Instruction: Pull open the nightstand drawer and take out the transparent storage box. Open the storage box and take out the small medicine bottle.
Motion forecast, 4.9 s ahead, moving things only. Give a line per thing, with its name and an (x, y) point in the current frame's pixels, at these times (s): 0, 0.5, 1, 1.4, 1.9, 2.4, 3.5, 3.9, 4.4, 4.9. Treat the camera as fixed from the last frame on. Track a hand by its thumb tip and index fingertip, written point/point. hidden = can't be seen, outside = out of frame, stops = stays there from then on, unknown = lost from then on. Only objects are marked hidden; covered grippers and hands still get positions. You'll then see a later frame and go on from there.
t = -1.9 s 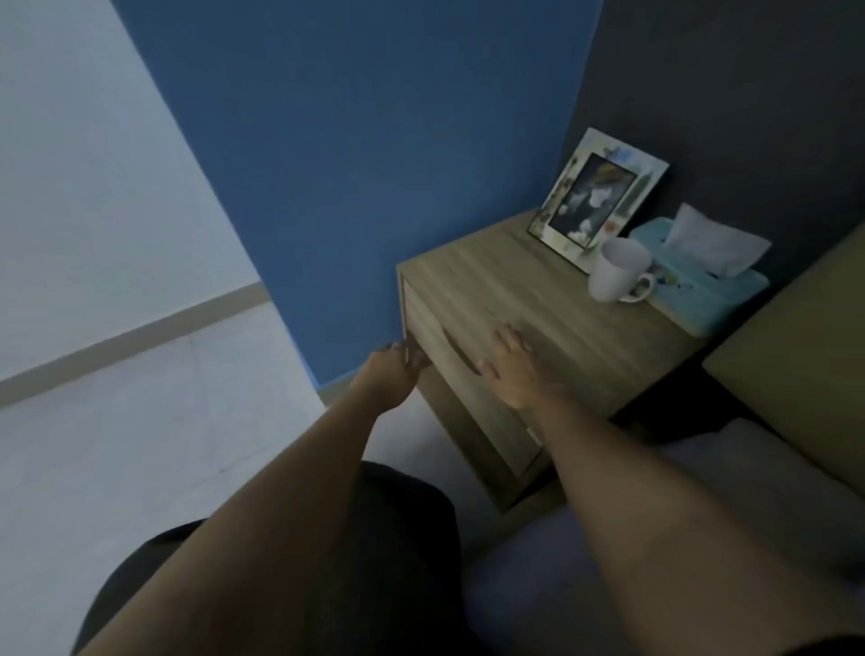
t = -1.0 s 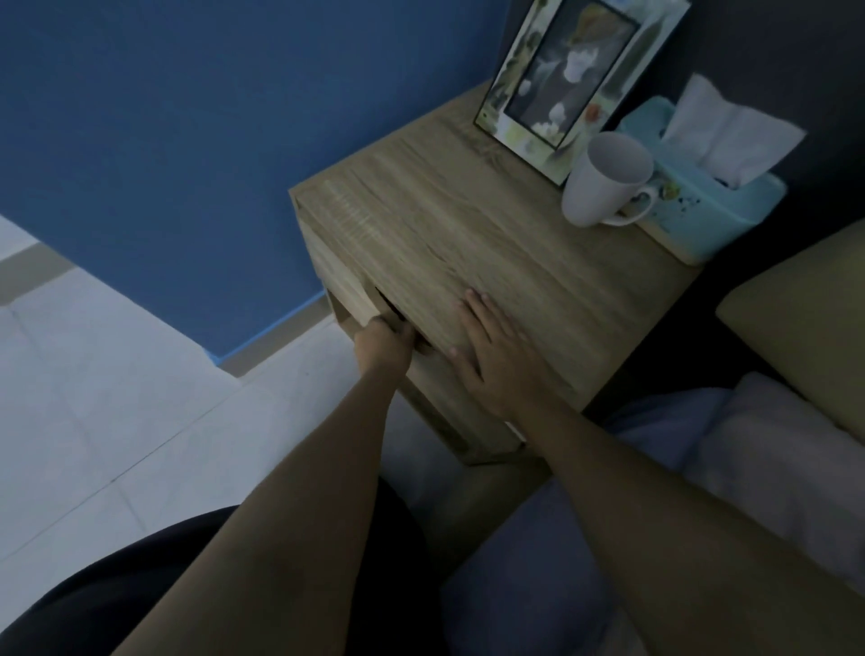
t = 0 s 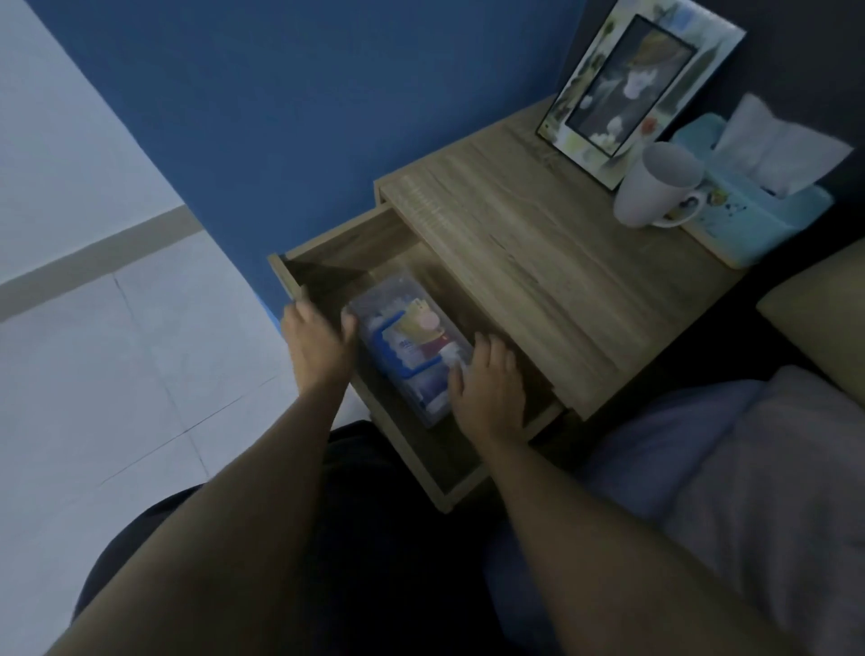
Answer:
transparent storage box with blue handle: (414, 346) (418, 341) (403, 321) (442, 195) (504, 158) (504, 159) (500, 162) (498, 162) (508, 162) (506, 169)
left hand: (352, 304)/(310, 284) (398, 305)/(380, 290) (375, 262)/(334, 242) (373, 133)/(323, 122) (440, 141)/(422, 136) (443, 161)/(411, 186) (419, 213)/(397, 187) (414, 211)/(420, 180) (424, 193)/(422, 167) (421, 191)/(418, 161)
right hand: (446, 364)/(473, 337) (430, 376)/(484, 370) (423, 355)/(490, 344) (505, 212)/(552, 207) (566, 155)/(575, 166) (557, 164)/(571, 136) (529, 187)/(553, 143) (530, 207)/(551, 136) (603, 47)/(601, 19) (578, 69)/(596, 11)

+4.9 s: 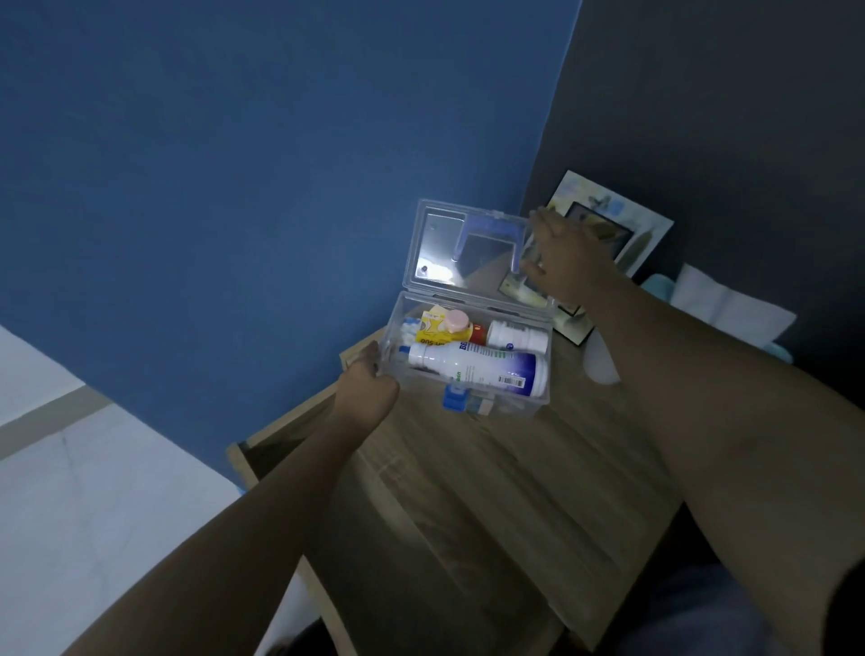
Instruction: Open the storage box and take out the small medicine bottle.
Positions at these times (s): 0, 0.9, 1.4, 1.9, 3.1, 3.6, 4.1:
transparent storage box with blue handle: (470, 349) (482, 336) stops
small clear medicine bottle: (457, 326) (461, 302) (468, 362) (490, 490) (543, 510) (576, 521) (591, 524)
round pink bottle cap: (457, 321) (461, 296) (465, 351) (475, 459) (522, 469) (548, 473) (562, 486)
left hand: (386, 379)/(383, 343) (382, 377)/(371, 328) (392, 332)/(397, 326) (491, 476)/(477, 454) (544, 499)/(505, 478) (570, 497)/(534, 462) (593, 504)/(548, 468)
right hand: (528, 259)/(537, 212) (468, 308)/(453, 284) (458, 384)/(460, 336) (462, 507)/(484, 429) (512, 514)/(522, 444) (538, 520)/(544, 452) (553, 532)/(569, 465)

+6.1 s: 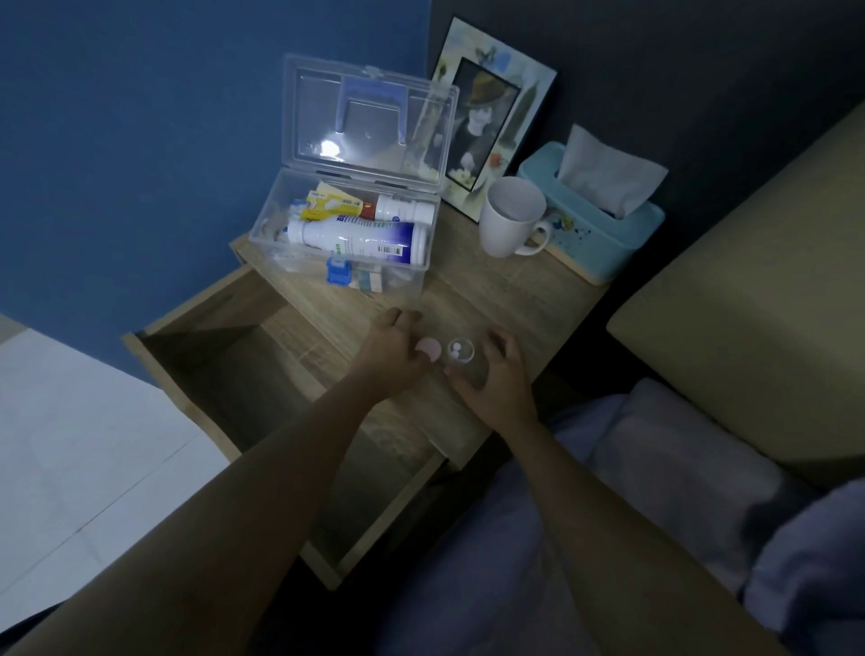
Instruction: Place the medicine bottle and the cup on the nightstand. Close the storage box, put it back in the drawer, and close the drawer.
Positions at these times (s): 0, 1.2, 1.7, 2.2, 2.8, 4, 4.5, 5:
white mug: (512, 216) (506, 219) (486, 285) (481, 284) (471, 273) stops
left hand: (424, 346)/(412, 311) (406, 344)/(391, 306) (405, 346)/(390, 307) (405, 347)/(390, 309) (359, 293)/(345, 243) (231, 195)/(263, 213) (272, 199)/(269, 211) (272, 205)/(265, 221)
right hand: (453, 366)/(481, 336) (544, 224)/(527, 230) (528, 286)/(510, 284) (524, 287)/(505, 286) (509, 188)/(503, 196) (401, 171)/(423, 157) (365, 223)/(389, 202) (349, 224)/(355, 192)

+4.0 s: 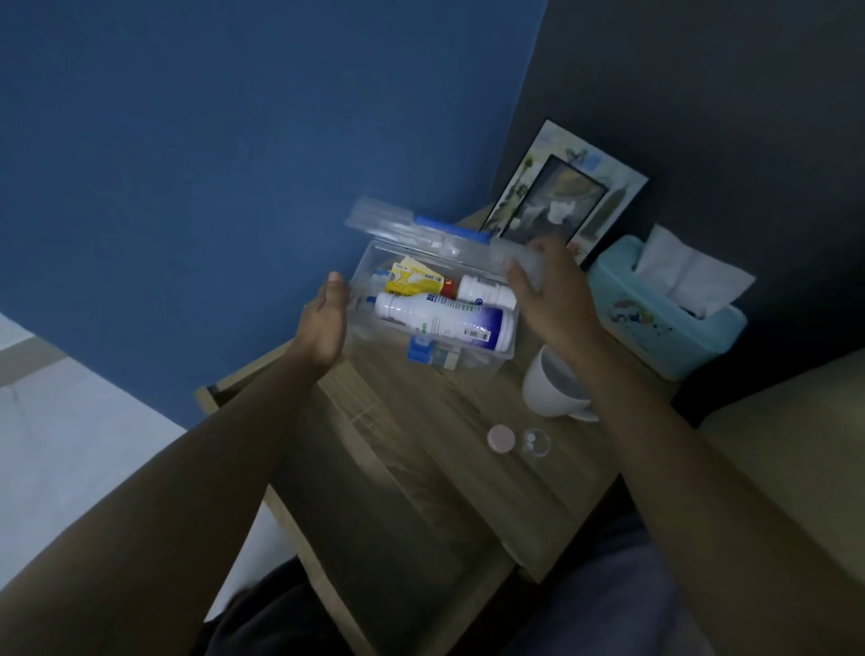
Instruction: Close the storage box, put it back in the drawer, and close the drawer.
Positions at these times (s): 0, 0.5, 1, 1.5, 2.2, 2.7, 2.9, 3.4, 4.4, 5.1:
left hand: (333, 269)/(349, 282) (369, 275)/(358, 281) (369, 280)/(352, 291) (409, 362)/(418, 362) (409, 353)/(421, 359) (417, 331)/(423, 352) (415, 331)/(426, 350) (415, 349)/(421, 361) (368, 260)/(355, 288) (370, 261)/(351, 282)
right hand: (506, 263)/(524, 250) (461, 308)/(481, 287) (441, 305)/(445, 272) (440, 305)/(447, 270) (445, 304)/(445, 269) (439, 308)/(446, 269) (426, 321)/(446, 269) (422, 326)/(445, 267) (428, 317)/(448, 269) (460, 276)/(520, 258)

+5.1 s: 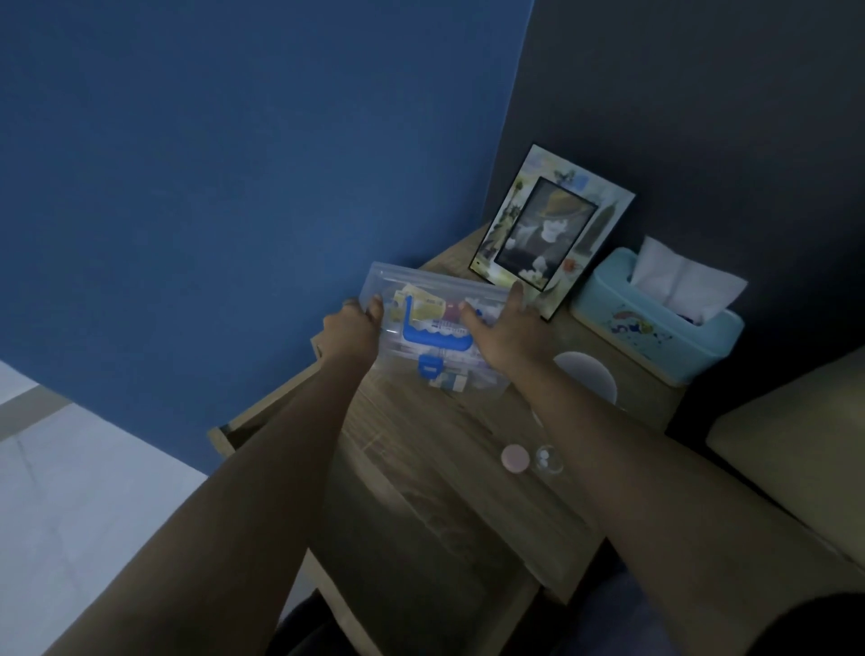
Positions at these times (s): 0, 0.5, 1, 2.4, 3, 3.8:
wooden nightstand drawer: (392, 538) (392, 538) (392, 538) (392, 538) (388, 515) (406, 467)
transparent storage box with blue handle: (437, 330) (364, 335) (373, 491) (366, 493) (384, 463) hidden
left hand: (374, 293)/(356, 313) (271, 281)/(262, 315) (309, 439)/(298, 424) (264, 475)/(243, 456) (303, 426)/(314, 448) (329, 375)/(347, 407)
right hand: (463, 301)/(519, 279) (401, 318)/(477, 291) (378, 567)/(479, 491) (378, 525)/(419, 483) (400, 499)/(440, 445) (399, 498)/(438, 444)

